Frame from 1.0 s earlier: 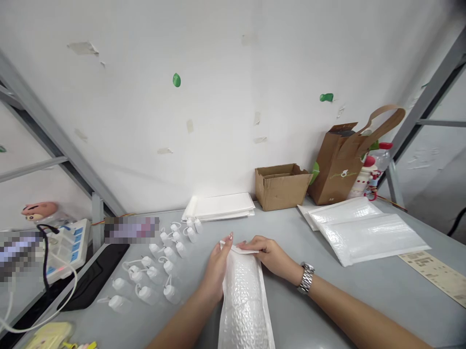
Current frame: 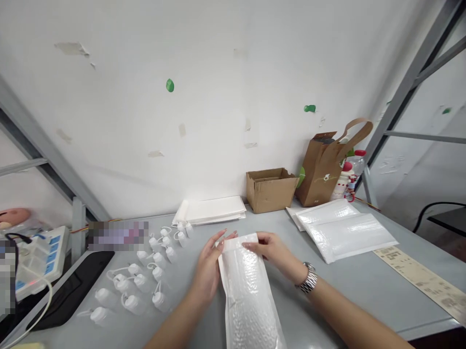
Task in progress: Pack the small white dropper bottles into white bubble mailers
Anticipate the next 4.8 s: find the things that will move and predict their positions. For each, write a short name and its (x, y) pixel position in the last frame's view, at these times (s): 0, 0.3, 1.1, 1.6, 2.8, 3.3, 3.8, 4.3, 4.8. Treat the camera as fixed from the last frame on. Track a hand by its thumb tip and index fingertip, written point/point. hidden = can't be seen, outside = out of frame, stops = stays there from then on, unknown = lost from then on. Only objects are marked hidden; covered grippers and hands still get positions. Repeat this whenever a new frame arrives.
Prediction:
white bubble mailer: (250, 299) (344, 206) (327, 213) stops
white bubble mailer: (211, 208) (211, 208) (211, 208) (211, 208) (233, 245) (257, 262) (251, 258) (247, 281) (243, 287)
small white dropper bottle: (159, 302) (159, 302) (159, 302) (159, 302) (159, 302) (159, 302) (171, 276) (261, 221) (264, 222)
left hand: (227, 239)/(227, 230) (226, 239)/(229, 233) (228, 241)/(232, 237) (229, 244)/(232, 239) (227, 236)/(234, 236) (229, 241)/(238, 243) (217, 234)/(232, 231) (250, 262)/(245, 257) (253, 267)/(247, 259)
right hand: (243, 244)/(245, 249) (375, 219)/(377, 211) (302, 231)/(295, 220) (232, 217)/(230, 204) (254, 282)/(250, 295) (168, 291)/(161, 273) (172, 264)/(173, 272) (270, 210)/(269, 218) (270, 213)/(272, 222)

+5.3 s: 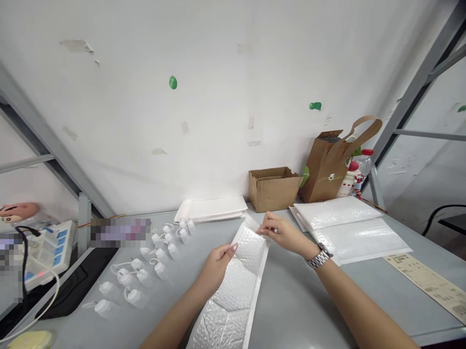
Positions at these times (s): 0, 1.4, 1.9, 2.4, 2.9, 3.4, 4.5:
white bubble mailer: (233, 289) (243, 283) (236, 284) (232, 284) (236, 285) (236, 281) (236, 288)
small white dropper bottle: (184, 236) (189, 238) (240, 219) hidden hidden hidden hidden
small white dropper bottle: (191, 228) (191, 228) (191, 228) (191, 228) (191, 228) (195, 224) (252, 224)
left hand: (240, 244)/(242, 260) (237, 252)/(241, 243) (231, 240)/(236, 246) (228, 238)/(234, 244) (229, 244)/(233, 244) (230, 242)/(234, 242) (239, 245)/(245, 248)
right hand: (259, 228)/(264, 237) (188, 226)/(186, 229) (243, 211)/(244, 213) (236, 221)/(245, 231) (188, 220)/(191, 216) (195, 209)/(198, 214) (256, 214)/(256, 221)

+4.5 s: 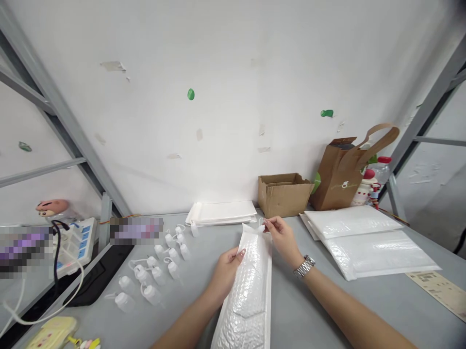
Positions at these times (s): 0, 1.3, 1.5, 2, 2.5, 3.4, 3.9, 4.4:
white bubble mailer: (246, 293) (234, 300) (237, 300) (236, 307) (250, 317) (371, 205) (337, 218) (337, 218)
left hand: (250, 249)/(255, 253) (239, 241)/(244, 244) (244, 244)/(246, 243) (241, 242)/(237, 241) (238, 242)/(233, 251) (236, 242)/(239, 245) (237, 244)/(239, 245) (236, 246)/(240, 247)
right hand: (266, 219)/(266, 226) (255, 230)/(251, 239) (254, 232)/(252, 235) (250, 238)/(244, 240) (247, 246)/(247, 248) (362, 220)/(348, 206) (265, 222)/(263, 216) (247, 219)/(247, 213)

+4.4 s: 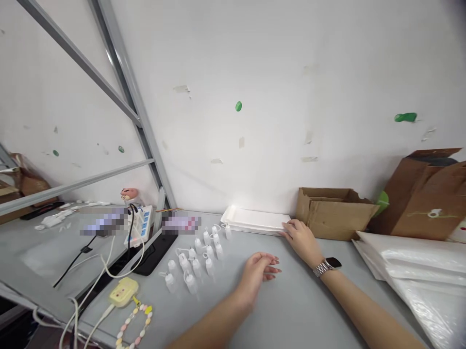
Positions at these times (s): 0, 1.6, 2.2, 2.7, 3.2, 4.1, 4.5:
white bubble mailer: (256, 219) (271, 194) (288, 292) (285, 308) (285, 308) (279, 314) (278, 313)
small white dropper bottle: (228, 232) (228, 232) (228, 232) (228, 232) (234, 237) (303, 250) (300, 259)
left hand: (273, 259)/(276, 261) (267, 245)/(276, 251) (278, 262)/(275, 259) (278, 269)/(278, 264) (279, 275)/(280, 265) (292, 277)/(284, 271) (293, 278)/(285, 273)
right hand: (282, 231)/(282, 226) (305, 212)/(300, 214) unknown

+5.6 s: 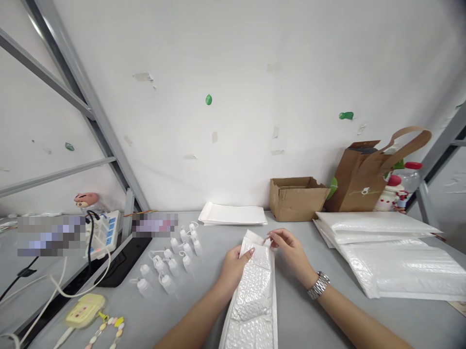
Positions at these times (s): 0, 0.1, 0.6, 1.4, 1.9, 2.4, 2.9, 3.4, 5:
white bubble mailer: (251, 294) (251, 294) (250, 298) hidden hidden (250, 298) (249, 301) (249, 303) hidden
small white dropper bottle: (188, 264) (188, 264) (188, 264) (188, 264) (187, 265) (202, 248) (269, 240) hidden hidden
right hand: (272, 233)/(270, 237) (272, 232)/(269, 237) (262, 243)/(271, 260) (223, 256)/(215, 248) (182, 258)/(180, 254) (208, 239)/(207, 241) (272, 230)/(273, 238) (259, 242)/(260, 254) (186, 252)/(185, 243)

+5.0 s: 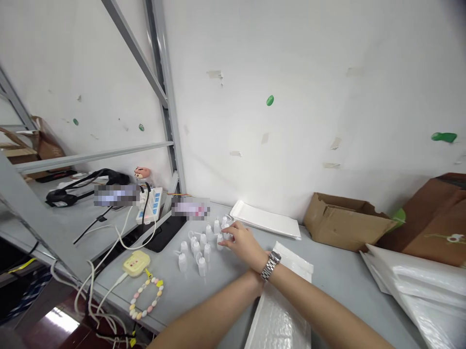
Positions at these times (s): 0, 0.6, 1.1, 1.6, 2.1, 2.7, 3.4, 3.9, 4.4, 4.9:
white bubble mailer: hidden hidden (286, 305) (288, 317) (288, 317) (287, 317) (286, 315) (287, 312) (284, 314) (287, 316)
small white dropper bottle: (226, 239) (228, 242) (293, 250) (298, 261) (288, 259) hidden hidden hidden hidden hidden
right hand: (221, 241)/(220, 233) (227, 235)/(222, 240) (303, 246)/(294, 238) (307, 250)/(299, 250) (297, 253)/(297, 252) (294, 252)/(293, 269) (293, 257)/(288, 265) (302, 248)/(297, 248) (299, 260)/(285, 250) (296, 256)/(286, 247)

